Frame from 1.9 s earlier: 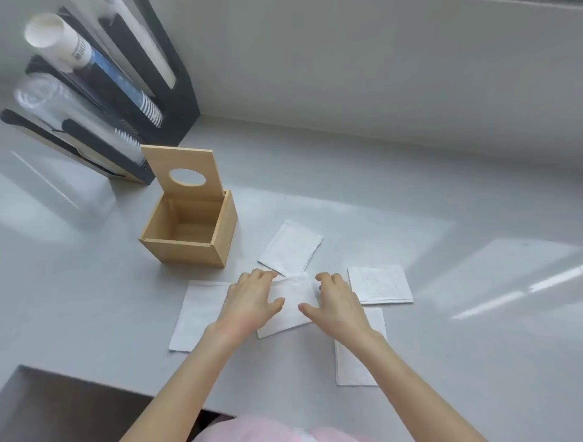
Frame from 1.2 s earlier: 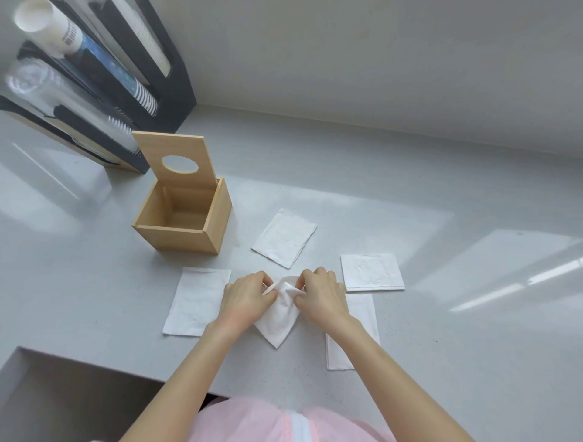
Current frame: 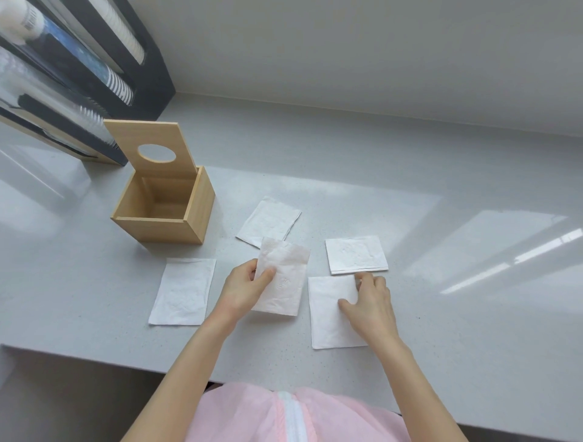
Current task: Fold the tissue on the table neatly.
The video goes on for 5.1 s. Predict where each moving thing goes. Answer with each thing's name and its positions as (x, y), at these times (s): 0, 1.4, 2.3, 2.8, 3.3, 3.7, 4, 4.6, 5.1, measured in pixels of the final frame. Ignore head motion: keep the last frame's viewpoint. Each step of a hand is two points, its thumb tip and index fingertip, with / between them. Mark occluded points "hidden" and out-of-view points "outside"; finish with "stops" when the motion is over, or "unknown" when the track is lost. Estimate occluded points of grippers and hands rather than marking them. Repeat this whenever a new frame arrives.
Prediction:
white folded tissue: (281, 278) (274, 287) (294, 284) (294, 284) (286, 282) (249, 295) (205, 290) (168, 292) (141, 291)
white folded tissue: (336, 312) (304, 286) (294, 283) (294, 284) (285, 282) (251, 294) hidden hidden hidden
white folded tissue: (356, 254) (356, 254) (356, 254) (353, 259) (339, 259) (271, 257) (217, 275) (152, 285) (121, 283)
left hand: (273, 266)/(277, 270) (281, 270)/(302, 277) (279, 270)/(294, 272) (278, 271)/(293, 274) (271, 273)/(287, 274) (243, 275)/(262, 269) (209, 274)/(229, 267) (167, 283)/(178, 275) (138, 283)/(148, 273)
right hand: (344, 297)/(354, 280) (312, 272)/(306, 269) (343, 240)/(341, 233) (347, 260)/(357, 246) (335, 246)/(332, 248) (278, 250)/(270, 253) (229, 271)/(225, 267) (179, 278)/(191, 282) (199, 276)/(216, 254)

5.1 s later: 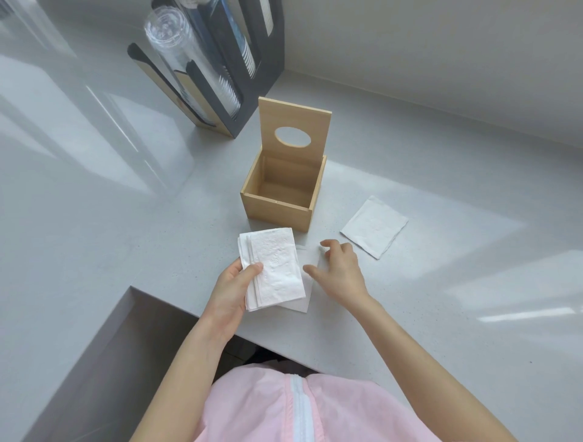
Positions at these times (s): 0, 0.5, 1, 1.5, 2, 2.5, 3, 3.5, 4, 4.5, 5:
white folded tissue: (266, 271) (266, 276) (271, 278) (288, 280) (296, 282) (320, 274) (335, 254) (336, 256) (331, 264) (319, 271) (306, 276)
white folded tissue: (276, 267) (275, 276) (280, 278) hidden hidden hidden hidden hidden hidden hidden hidden
white folded tissue: (305, 281) (306, 276) (328, 248) (293, 280) (300, 281) (326, 271) (342, 248) (343, 249) (337, 261) hidden hidden
white folded tissue: (374, 227) (374, 227) (374, 227) (374, 227) (374, 227) (374, 227) (374, 227) (370, 225) (402, 224) (331, 268) (311, 275)
left hand: (262, 262)/(272, 254) (264, 266)/(270, 258) (269, 267)/(275, 259) (283, 265)/(297, 262) (279, 254)/(301, 261) (316, 265)/(323, 261) (330, 248)/(336, 243) (331, 249)/(339, 244) (323, 253)/(334, 250) (317, 258)/(333, 260) (287, 251)/(311, 256)
right hand: (307, 265)/(320, 245) (317, 267)/(318, 258) (332, 243)/(323, 235) (307, 264)/(303, 260) (315, 266)/(312, 262) (345, 256)/(342, 255) (387, 226)/(405, 213) (390, 230)/(391, 226) (410, 225)/(401, 211) (343, 257)/(330, 247) (326, 265)/(315, 256)

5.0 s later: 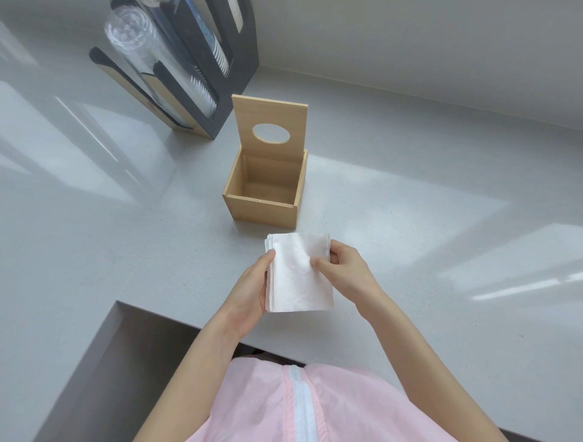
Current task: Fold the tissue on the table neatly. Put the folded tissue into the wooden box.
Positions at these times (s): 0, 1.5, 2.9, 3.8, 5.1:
white folded tissue: (297, 272) (267, 241) (271, 182) (269, 189) (268, 187)
white folded tissue: (302, 272) (260, 240) (266, 176) (264, 185) hidden
left hand: (275, 250)/(300, 252) (241, 227)/(249, 223) (248, 163)/(243, 163) (249, 175)/(250, 166) (265, 183)/(268, 167)
right hand: (316, 259)/(304, 252) (290, 250)/(290, 244) (299, 162)/(294, 160) (287, 187)/(288, 181) (277, 197)/(276, 181)

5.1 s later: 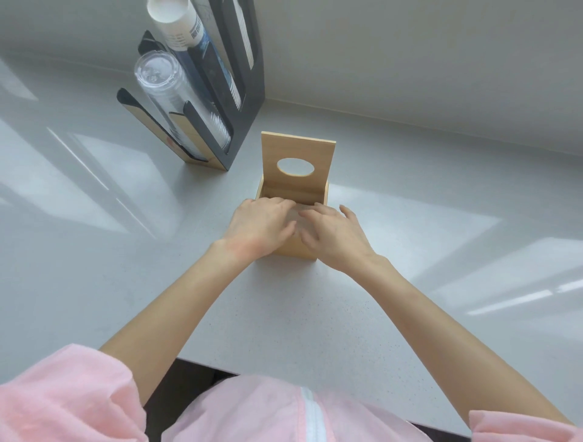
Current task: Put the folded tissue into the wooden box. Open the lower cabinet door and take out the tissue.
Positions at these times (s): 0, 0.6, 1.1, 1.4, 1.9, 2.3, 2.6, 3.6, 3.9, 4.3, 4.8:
white cabinet door: hidden (279, 386) (279, 386) (279, 386) (279, 386) (279, 386) (284, 385) (284, 394) (263, 407) (231, 430) outside
left hand: (293, 216)/(293, 199) (285, 301)/(275, 262) (283, 399)/(262, 350) (276, 440)/(254, 383) outside/(222, 436) outside/(244, 413) (281, 429)/(270, 382) (295, 417)/(290, 376) (287, 432)/(280, 405) outside outside
right hand: (306, 229)/(301, 213) (314, 313)/(316, 270) (321, 404)/(319, 349) outside/(321, 382) outside outside/(306, 419) outside/(327, 393) outside/(345, 406) outside/(328, 437) outside outside

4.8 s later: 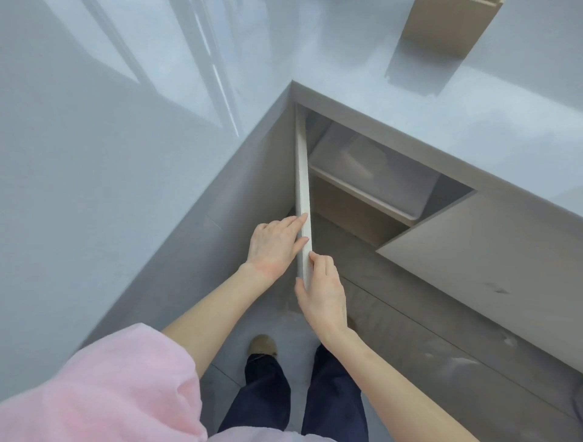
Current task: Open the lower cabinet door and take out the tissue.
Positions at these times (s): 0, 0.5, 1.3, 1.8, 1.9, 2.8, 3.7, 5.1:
white cabinet door: (303, 196) (286, 198) (241, 200) stops
stack of white tissues: (364, 157) (364, 157) (364, 157) (364, 157) (364, 157) (364, 157) (364, 157) (340, 177)
left hand: (303, 230)/(303, 206) (268, 238)/(271, 209) (339, 227)/(326, 195) (344, 209)/(332, 181) (343, 203)/(331, 174) (341, 186)/(332, 166) (353, 152)/(342, 141) (334, 169)/(336, 174)
right hand: (296, 274)/(308, 250) (248, 272)/(273, 242) (350, 249)/(360, 217) (358, 229)/(368, 197) (357, 222)/(368, 191) (361, 203)/(375, 180) (371, 159)/(389, 141) (347, 196)/(347, 181)

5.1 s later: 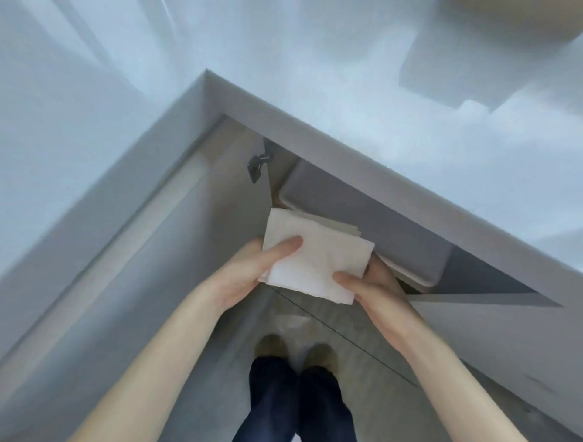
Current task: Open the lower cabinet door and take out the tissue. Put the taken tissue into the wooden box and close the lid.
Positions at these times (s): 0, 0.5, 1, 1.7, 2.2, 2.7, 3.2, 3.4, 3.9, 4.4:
stack of white tissues: (316, 256) (298, 280) (326, 200) outside outside outside outside outside outside outside
left hand: (305, 242)/(311, 241) (288, 266)/(292, 230) (287, 168)/(302, 129) outside outside outside outside outside outside outside
right hand: (331, 275)/(332, 247) (327, 267)/(327, 229) (442, 161)/(397, 142) outside outside outside outside outside outside outside

